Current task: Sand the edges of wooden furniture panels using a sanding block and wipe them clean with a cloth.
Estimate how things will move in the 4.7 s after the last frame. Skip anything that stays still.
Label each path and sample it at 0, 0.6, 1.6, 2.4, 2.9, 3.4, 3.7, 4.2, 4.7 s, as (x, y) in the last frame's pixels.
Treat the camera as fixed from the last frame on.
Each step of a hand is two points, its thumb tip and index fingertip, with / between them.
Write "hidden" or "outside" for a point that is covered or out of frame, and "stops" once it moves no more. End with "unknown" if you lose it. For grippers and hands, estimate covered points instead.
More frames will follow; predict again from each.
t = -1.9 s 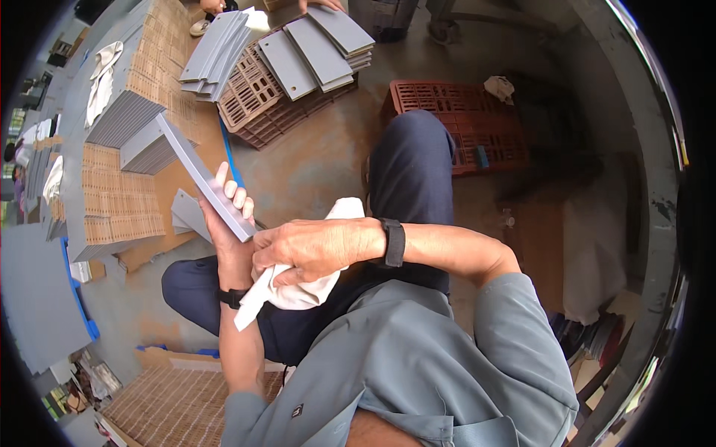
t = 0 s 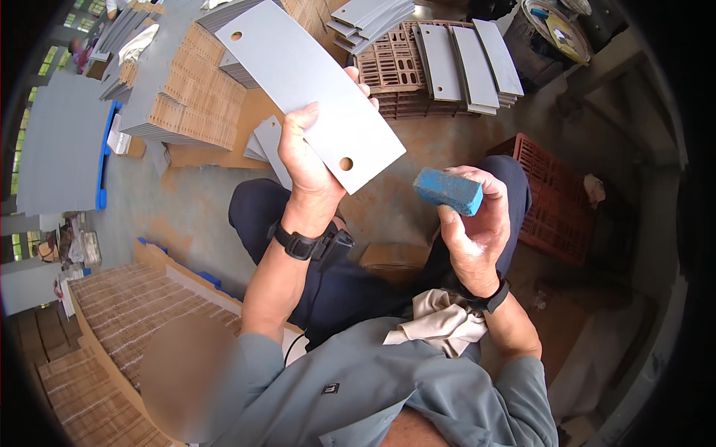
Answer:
grey wooden panel with two holes: (313, 98) (292, 105) (302, 110) (300, 112) (295, 109) (296, 111) (298, 110) (312, 107) (404, 140)
blue sanding block: (447, 191) (402, 191) (402, 188) (381, 220) (410, 185) (398, 189) (398, 189) (432, 176) (528, 144)
left hand: (312, 107)/(340, 69) (306, 115)/(332, 77) (301, 114)/(330, 83) (298, 116)/(329, 84) (297, 120)/(322, 84) (299, 122)/(323, 84) (301, 123)/(321, 84) (323, 122)/(354, 89) (352, 149)/(425, 162)
right hand: (435, 215)/(462, 178) (390, 209)/(417, 182) (393, 200)/(423, 177) (379, 230)/(399, 201) (399, 202)/(423, 178) (391, 207)/(416, 183) (395, 203)/(418, 183) (422, 194)/(446, 176) (529, 153)/(549, 133)

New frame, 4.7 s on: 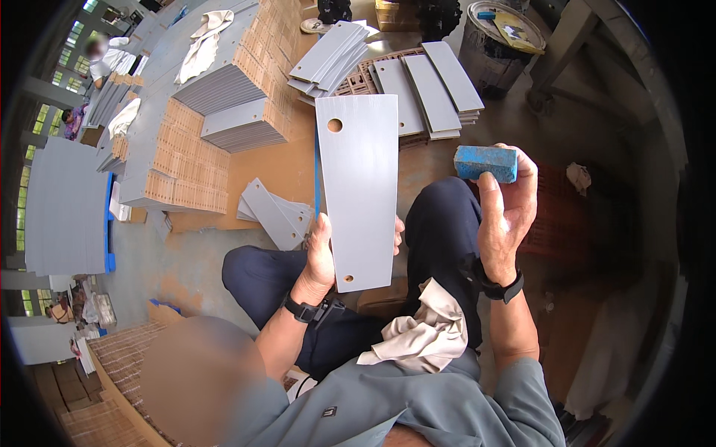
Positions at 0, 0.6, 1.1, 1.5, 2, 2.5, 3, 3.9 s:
grey wooden panel with two holes: (360, 192) (383, 200) (388, 205) (401, 206) (399, 209) (395, 209) (395, 207) (389, 206)
blue sanding block: (486, 163) (469, 115) (486, 107) (454, 105) (420, 108) (418, 105) (474, 62) (489, 88)
left hand: (311, 213)/(387, 207) (337, 217)/(404, 221) (340, 220)/(408, 225) (360, 223)/(411, 226) (361, 225)/(409, 227) (357, 223)/(407, 223) (353, 221)/(412, 225) (343, 215)/(406, 223)
right hand: (479, 177)/(499, 149) (465, 132)/(484, 102) (479, 124)/(496, 95) (455, 129)/(463, 80) (434, 127)/(432, 81) (426, 129)/(427, 81) (468, 91)/(471, 42) (491, 100)/(484, 69)

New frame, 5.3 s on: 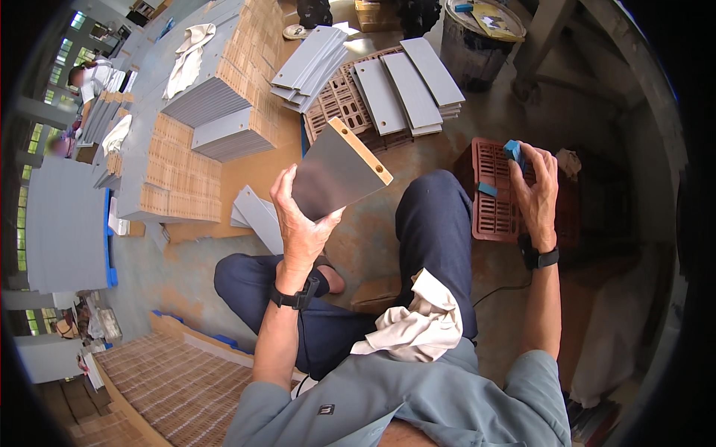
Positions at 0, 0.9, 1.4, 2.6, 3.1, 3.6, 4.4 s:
grey wooden panel with two holes: (338, 173) (323, 192) (320, 169) (243, 196) (239, 198) stops
blue sanding block: (516, 154) (521, 158) (528, 133) (337, 245) (337, 243) (328, 239) (326, 236)
left hand: (341, 205)/(291, 168) (326, 206)/(319, 169) (348, 194)/(294, 164) (229, 192)/(238, 159) stops
right hand: (515, 164)/(521, 145) (521, 169)/(527, 151) (525, 147)/(531, 131) (342, 261)/(344, 236) (339, 255)/(344, 236) (334, 253)/(343, 233) (330, 251)/(338, 233)

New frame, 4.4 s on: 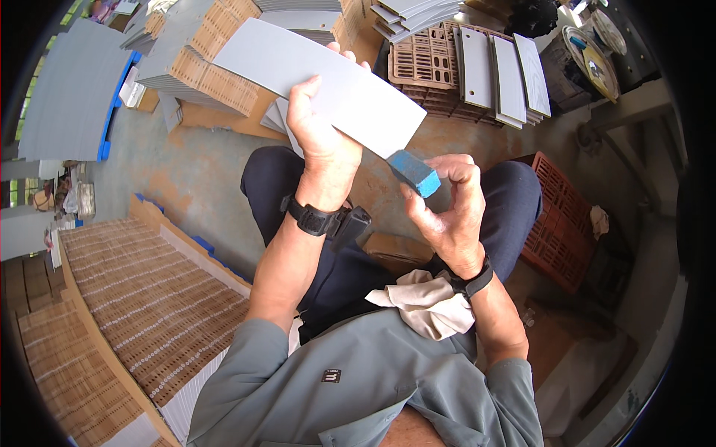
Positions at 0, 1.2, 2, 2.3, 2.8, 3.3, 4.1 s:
grey wooden panel with two holes: (324, 85) (326, 109) (289, 128) (293, 112) (294, 132) (296, 126) (296, 126)
white cloth: (427, 303) (427, 303) (427, 303) (427, 303) (427, 303) (427, 303) (444, 289)
blue sanding block: (414, 173) (541, 165) (590, 220) (591, 214) (580, 222) (554, 243) (577, 234)
left hand: (315, 78)/(332, 48) (337, 100)/(302, 104) (306, 124)/(275, 137) (298, 133)/(288, 99) (282, 136)/(312, 126) (311, 136)/(337, 110) (466, 97)/(445, 99)
right hand: (407, 191)/(434, 176) (530, 178)/(556, 172) (590, 224)/(595, 224) (590, 217)/(596, 219) (581, 225)/(587, 224) (551, 242)/(557, 245) (451, 328)/(458, 286)

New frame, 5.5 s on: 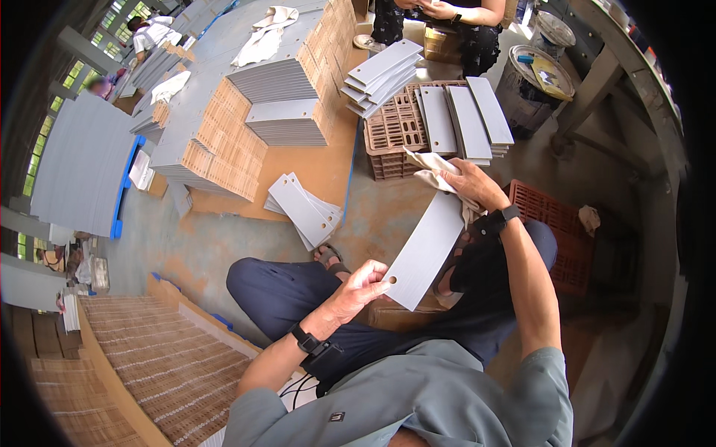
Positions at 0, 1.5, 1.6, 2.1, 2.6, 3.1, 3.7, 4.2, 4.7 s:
white cloth: (442, 179) (386, 280) (413, 285) (419, 206) (326, 248) (450, 111) (366, 297) (434, 353) (441, 338)
grey wooden panel with two holes: (425, 248) (357, 179) (348, 180) (345, 174) (360, 176) (380, 199) (351, 193) (379, 194) (412, 193)
left hand: (388, 281)/(392, 273) (323, 170)/(370, 170) (314, 170)/(362, 166) (317, 168)/(344, 165) (353, 198)/(369, 175) (374, 199)/(414, 201) (353, 180)/(381, 172) (356, 182)/(380, 183) (401, 184)/(423, 182)
right hand: (439, 177)/(452, 169) (394, 285)/(379, 271) (411, 287)/(397, 275) (431, 211)/(431, 194) (359, 247)/(343, 232) (450, 107)/(459, 89) (385, 300)/(377, 286) (466, 376)/(465, 330) (555, 266)/(561, 266)

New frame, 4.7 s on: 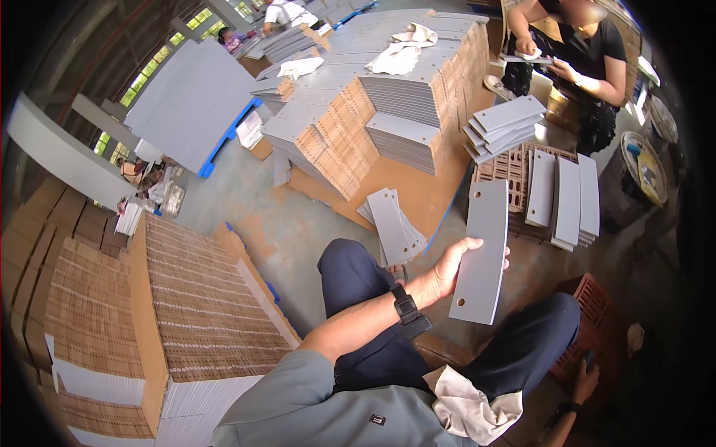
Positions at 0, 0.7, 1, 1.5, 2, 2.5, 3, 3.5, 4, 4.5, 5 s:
blue sanding block: (588, 361) (600, 237) (490, 260) (464, 260) (462, 263) (467, 255) (463, 250) (447, 271) (431, 283) (432, 273) (431, 269)
grey wooden panel with two holes: (482, 251) (401, 184) (391, 191) (389, 191) (389, 194) (392, 198) (390, 198) (389, 196) (388, 196) stops
left hand: (475, 238)/(495, 242) (383, 164)/(422, 159) (368, 167)/(407, 160) (365, 169)/(398, 159) (365, 170)/(397, 158) (366, 173)/(397, 164) stops
right hand: (584, 360)/(589, 362) (596, 254)/(598, 228) (476, 272)/(495, 250) (450, 271)/(468, 250) (444, 276)/(461, 254) (454, 263)/(470, 246) (458, 258)/(473, 244) (430, 282)/(448, 260) (422, 290)/(436, 270) (429, 284)/(437, 267) (428, 280)/(438, 263)

